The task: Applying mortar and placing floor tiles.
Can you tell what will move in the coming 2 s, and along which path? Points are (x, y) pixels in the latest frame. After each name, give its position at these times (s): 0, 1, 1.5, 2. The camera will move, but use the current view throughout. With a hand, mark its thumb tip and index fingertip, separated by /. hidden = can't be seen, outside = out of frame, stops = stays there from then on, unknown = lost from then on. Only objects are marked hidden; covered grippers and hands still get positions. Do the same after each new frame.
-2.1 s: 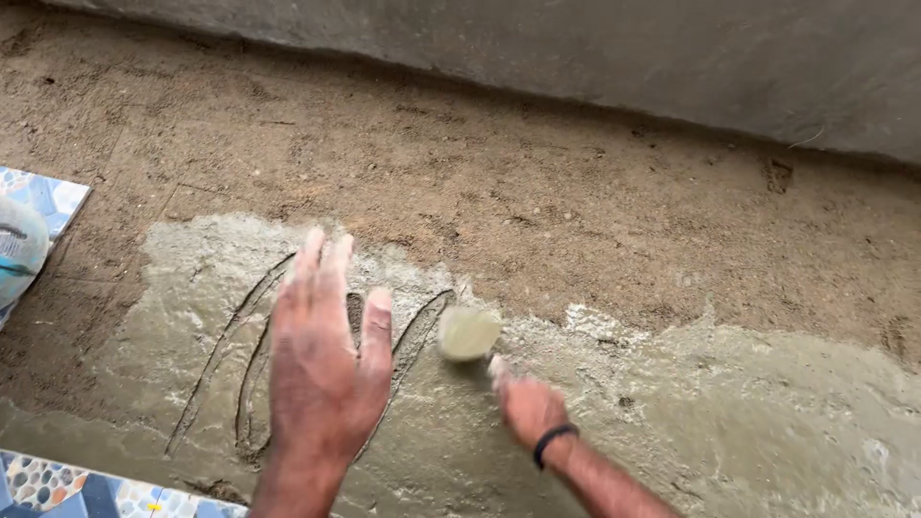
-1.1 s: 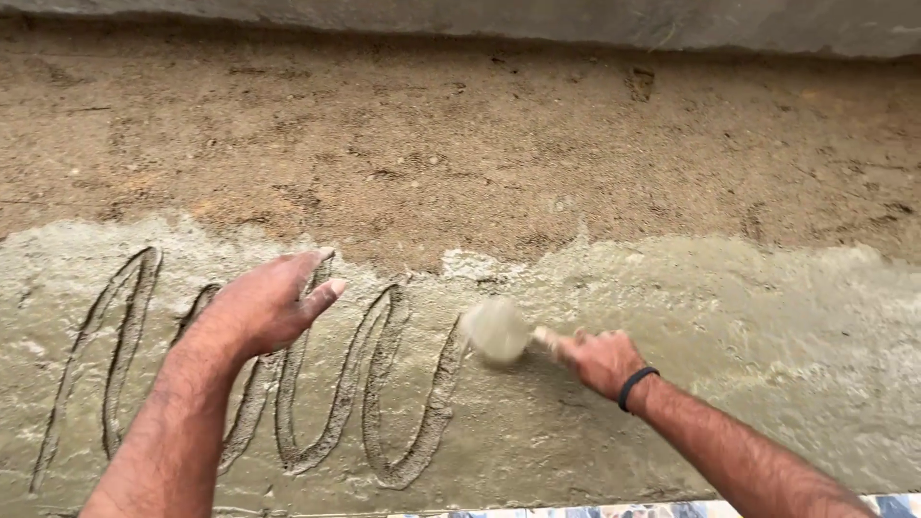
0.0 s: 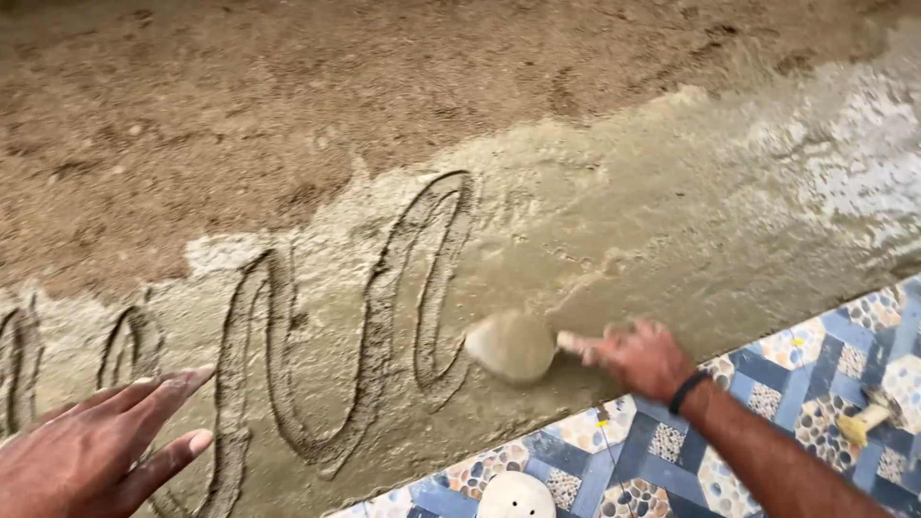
mortar-covered trowel: (514, 347) (792, 182) (830, 142) (745, 210)
left hand: (204, 441)/(196, 375) (592, 421)/(607, 369) (700, 425)/(705, 397) unknown
right hand: (597, 358)/(594, 352) (805, 248)/(799, 251) (828, 204)/(827, 214) (807, 264)/(799, 251)

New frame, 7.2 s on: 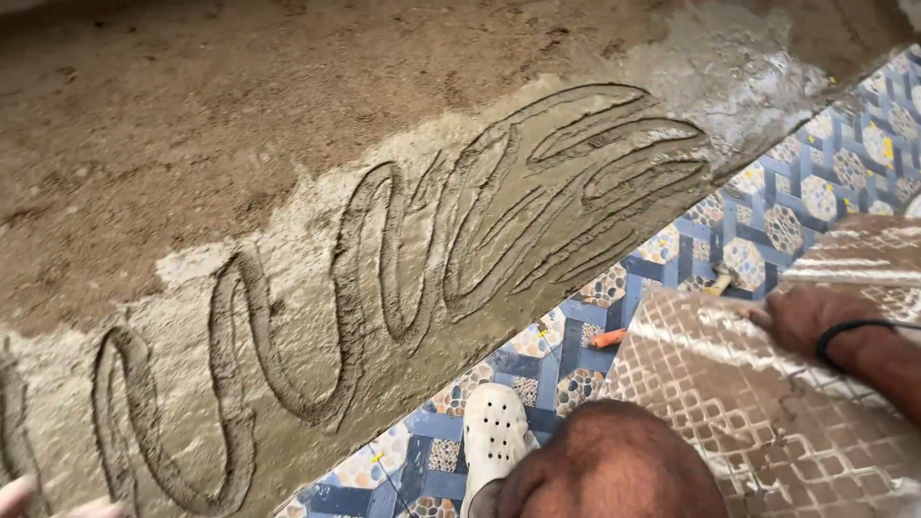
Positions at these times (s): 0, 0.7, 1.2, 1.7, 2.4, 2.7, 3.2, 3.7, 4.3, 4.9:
blue pebble-pattern floor tile: (763, 410) (253, 252) outside outside outside outside outside (2, 456) (15, 461) (21, 464)
right hand: (747, 312)/(778, 313) (343, 309)/(383, 231) (175, 321)/(199, 267) unknown

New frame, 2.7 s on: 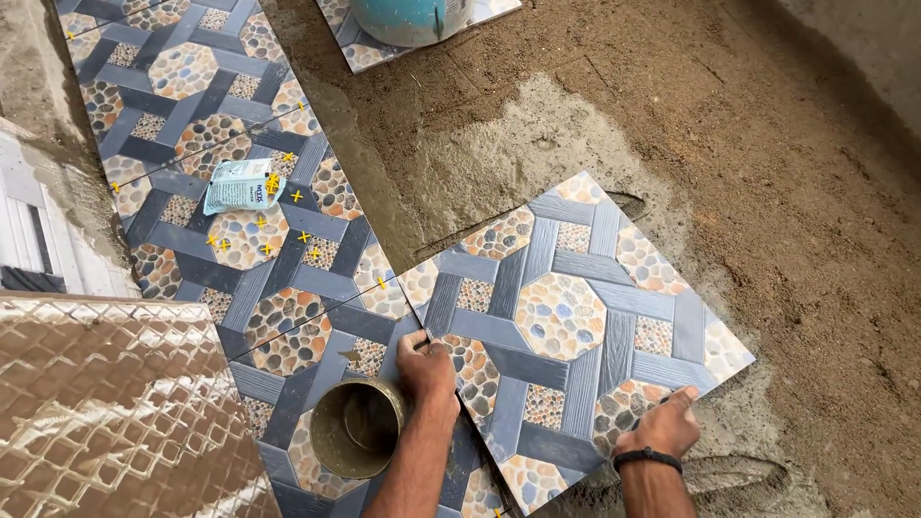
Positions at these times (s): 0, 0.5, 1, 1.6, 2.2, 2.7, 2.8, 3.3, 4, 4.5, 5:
blue pebble-pattern floor tile: (560, 317) (540, 312) (539, 318) (529, 319) (526, 324) (527, 321) (528, 319) (526, 319) (528, 322) (508, 308) (504, 308)
yellow cross tile spacer: (381, 283) (381, 283) hidden hidden (362, 291) (365, 284) (365, 284) (364, 286) hidden hidden hidden
left hand: (436, 343)/(425, 334) (430, 328)/(418, 310) (358, 284)/(370, 278) (357, 283)/(368, 278) (359, 276)/(358, 275) (354, 278)/(364, 272) (354, 278)/(364, 271) (351, 285)/(358, 275) (356, 277)/(361, 271) (356, 274)/(349, 260) (348, 272)/(343, 254)
right hand: (692, 391)/(667, 403) (669, 387)/(652, 397) (657, 394)/(646, 403) (643, 392)/(629, 400) (638, 394)/(622, 401) (639, 391)/(623, 400) (637, 388)/(626, 405) (642, 383)/(632, 395) (636, 388)/(631, 401) (593, 375)/(591, 405) (585, 374)/(586, 412)

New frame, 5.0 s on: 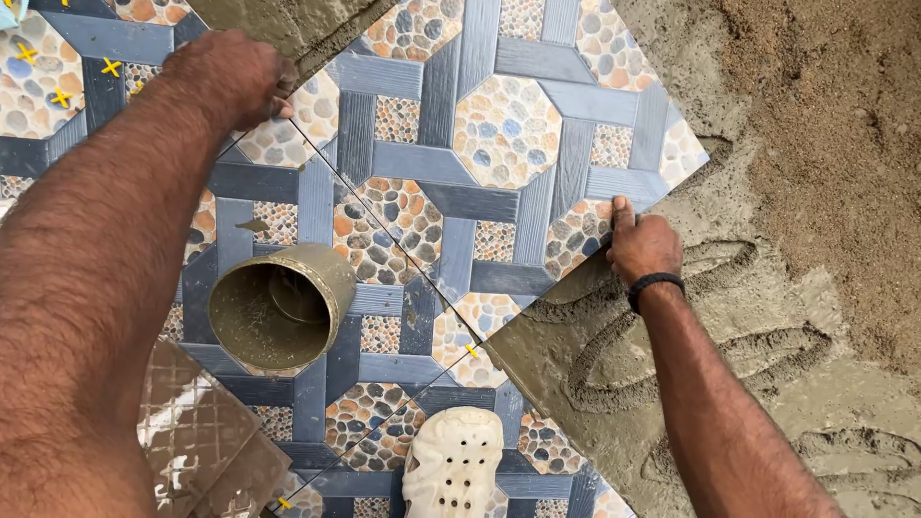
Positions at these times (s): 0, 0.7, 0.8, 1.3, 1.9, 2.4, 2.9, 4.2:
blue pebble-pattern floor tile: (507, 132) (500, 125) (499, 124) (497, 106) stops
yellow cross tile spacer: (471, 350) (471, 350) (471, 350) (471, 350) (488, 332) (482, 319) (482, 316) (483, 329)
left hand: (290, 117)/(278, 92) (283, 111)/(264, 98) (283, 112)/(266, 92) (261, 88)/(204, 37) (253, 82)/(183, 37) (263, 80)/(191, 42) (261, 82)/(196, 41) (292, 103)/(230, 65)
right hand: (619, 202)/(620, 246) (608, 194)/(618, 237) (604, 194)/(612, 237) (464, 342)/(483, 335) (493, 331)/(492, 333) (481, 322)/(487, 330) (482, 323)/(486, 327) (489, 332)/(495, 340)

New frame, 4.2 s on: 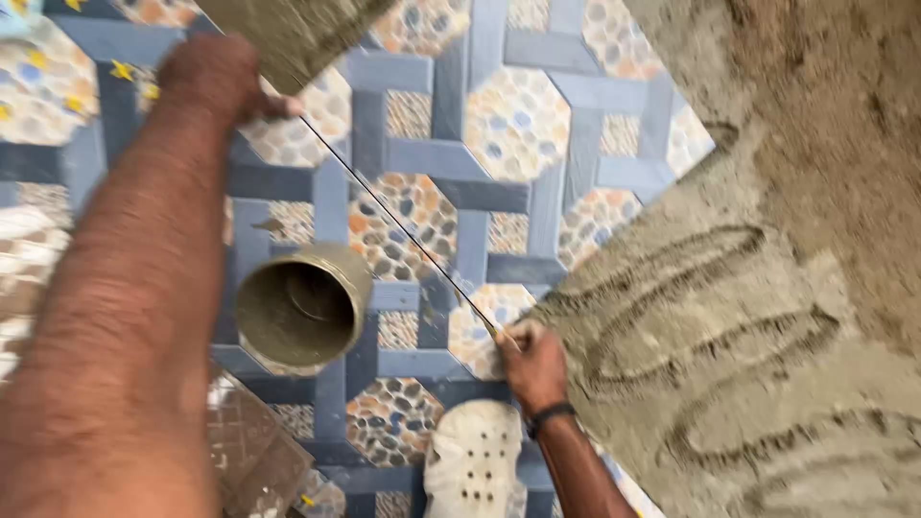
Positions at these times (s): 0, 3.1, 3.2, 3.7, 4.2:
small wooden-handled hammer: hidden hidden (842, 320) (521, 26) (497, 52)
yellow cross tile spacer: (495, 335) (475, 312) stops
left hand: (304, 124)/(243, 91) (429, 260)/(364, 172) (431, 275)/(358, 169) (424, 262)/(337, 157) (430, 236)/(338, 140)

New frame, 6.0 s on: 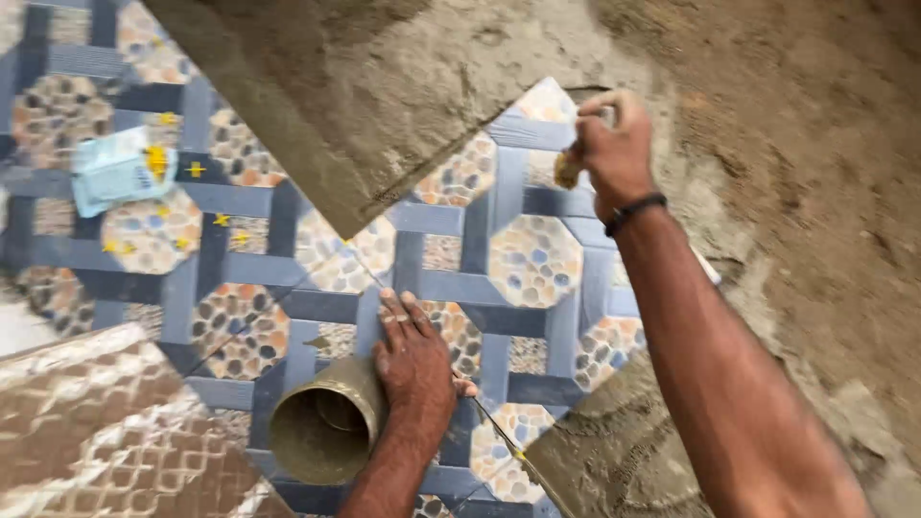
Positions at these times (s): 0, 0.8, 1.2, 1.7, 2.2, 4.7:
small wooden-handled hammer: (574, 158) (432, 220) (557, 213) (530, 261) (562, 209) (695, 512)
left hand: (477, 390)/(403, 296) (475, 375)/(401, 282) (461, 363)/(382, 272) (466, 358)/(385, 267) (466, 368)/(395, 273) outside
right hand: (581, 131)/(579, 122) (428, 208)/(429, 202) (574, 180)/(576, 173) (527, 239)/(530, 231) (567, 173)/(570, 170) unknown

